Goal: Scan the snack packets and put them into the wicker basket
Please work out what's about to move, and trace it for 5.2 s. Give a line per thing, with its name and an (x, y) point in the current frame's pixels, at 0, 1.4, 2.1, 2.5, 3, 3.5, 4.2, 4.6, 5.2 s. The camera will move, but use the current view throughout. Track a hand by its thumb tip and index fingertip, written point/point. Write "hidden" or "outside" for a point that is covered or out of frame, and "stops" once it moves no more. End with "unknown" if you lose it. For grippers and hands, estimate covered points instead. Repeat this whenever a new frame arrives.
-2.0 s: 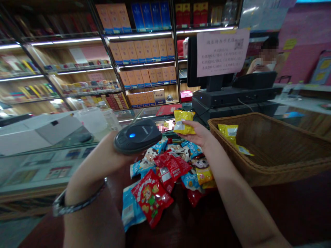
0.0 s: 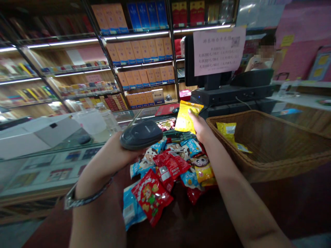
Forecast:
handheld barcode scanner: hidden (140, 138) (142, 137) (148, 139) (148, 139) (147, 138) (146, 139) (146, 140) (149, 143)
yellow snack packet: (188, 117) (230, 136) stops
blue and white snack packet: (192, 147) (192, 148) (184, 136) (186, 128) (205, 114) (222, 127) (254, 152) stops
small red snack packet: hidden hidden (196, 151) (196, 151) (196, 151) (196, 151) (193, 150) (187, 136) (188, 133)
right hand: (188, 111)/(184, 111) (200, 147)/(189, 143) (188, 123)/(186, 125) (194, 116)/(192, 117) (214, 105)/(213, 105) unknown

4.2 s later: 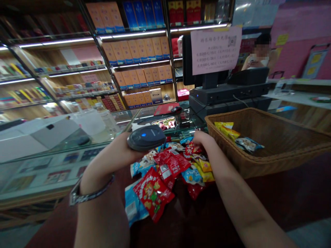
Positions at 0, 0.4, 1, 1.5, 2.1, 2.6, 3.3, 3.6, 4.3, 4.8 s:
small red snack packet: (192, 148) (187, 133) (187, 130) (199, 118) (248, 137) stops
blue and white snack packet: (186, 141) (186, 141) (186, 141) (186, 141) (186, 141) (186, 140) (185, 132) (189, 132) (200, 114) (247, 149)
left hand: (151, 153)/(153, 146) (151, 154)/(151, 147) (158, 156)/(163, 140) (157, 156)/(162, 142) (156, 158)/(162, 142) (156, 157)/(161, 142) stops
right hand: (194, 146)/(193, 146) (194, 127)/(189, 128) (194, 121)/(191, 122) (212, 111)/(205, 110) (215, 108)/(228, 94) (190, 144)/(188, 138) (190, 122)/(187, 123) (190, 118)/(193, 114) (212, 104)/(215, 101) (211, 104)/(227, 95)

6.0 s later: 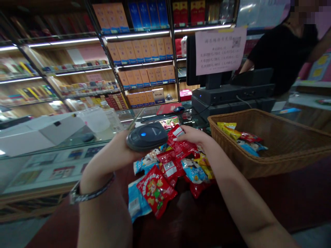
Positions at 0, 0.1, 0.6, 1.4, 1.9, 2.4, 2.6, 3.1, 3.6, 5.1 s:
handheld barcode scanner: (147, 136) (148, 137) (156, 137) (156, 136) (157, 138) (154, 136) (153, 135) (151, 134) (153, 134) hidden
large red snack packet: (180, 141) (180, 139) (184, 130) (192, 120) (264, 145) stops
large red snack packet: (170, 167) (170, 167) (170, 167) (170, 167) (170, 167) (170, 167) (172, 167) (174, 158) (183, 127) (258, 145)
left hand: (154, 151)/(158, 139) (156, 152)/(160, 138) (160, 152)/(163, 144) (161, 150)/(164, 141) (162, 152)/(164, 143) (158, 151)/(160, 143) (158, 150)/(159, 142) (157, 148)/(159, 140) (158, 147)/(160, 139) unknown
right hand: (175, 142)/(173, 133) (177, 139)/(175, 126) (184, 135)/(177, 117) (190, 125)/(188, 107) (211, 109)/(233, 100) (171, 156)/(167, 146) (172, 169)/(164, 149) (175, 153)/(173, 146) (182, 119)/(181, 119) (233, 106)/(242, 90)

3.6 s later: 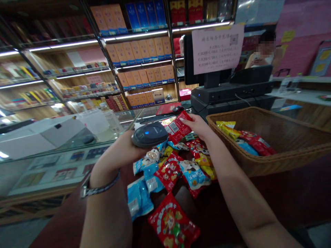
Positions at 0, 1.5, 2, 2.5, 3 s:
large red snack packet: (178, 127) (252, 145) stops
large red snack packet: (170, 171) (170, 171) (165, 174) (167, 154) (179, 124)
right hand: (180, 119)/(178, 119) (230, 105)/(239, 88) (173, 182)/(163, 165) (175, 161)/(170, 157) (183, 119)/(182, 115)

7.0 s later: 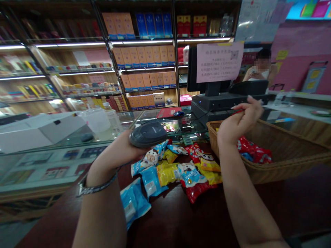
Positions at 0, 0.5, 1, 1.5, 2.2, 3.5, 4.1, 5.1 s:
handheld barcode scanner: (148, 135) (144, 132) (134, 130) (139, 130) (153, 154) (166, 158) stops
blue and white snack packet: (134, 203) (134, 203) (129, 207) (131, 214) (188, 141) (185, 133) (208, 110) (229, 129)
left hand: (156, 146)/(159, 138) (153, 146)/(149, 147) (142, 143)/(140, 135) (147, 142)/(146, 131) (154, 161)/(154, 151) (162, 167)/(163, 165) stops
right hand: (240, 114)/(232, 106) (203, 113)/(201, 111) (130, 225)/(126, 191) (131, 224)/(141, 175) (188, 136)/(188, 133) (187, 127)/(183, 126) (206, 119)/(204, 108) (194, 159)/(194, 154)

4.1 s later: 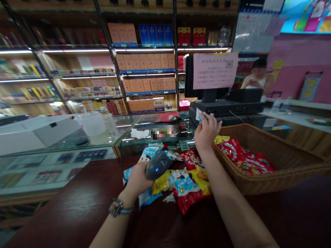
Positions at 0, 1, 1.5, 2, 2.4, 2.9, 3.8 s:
blue and white snack packet: (202, 116) (223, 136) stops
yellow snack packet: (202, 172) (200, 170) (182, 155) (182, 159) (179, 165) (175, 156) (180, 138)
right hand: (200, 125)/(198, 114) (188, 167)/(189, 161) (184, 149)/(172, 138) (184, 164)/(174, 144) (178, 164)/(169, 152) (176, 159)/(168, 149) (179, 143)/(175, 128)

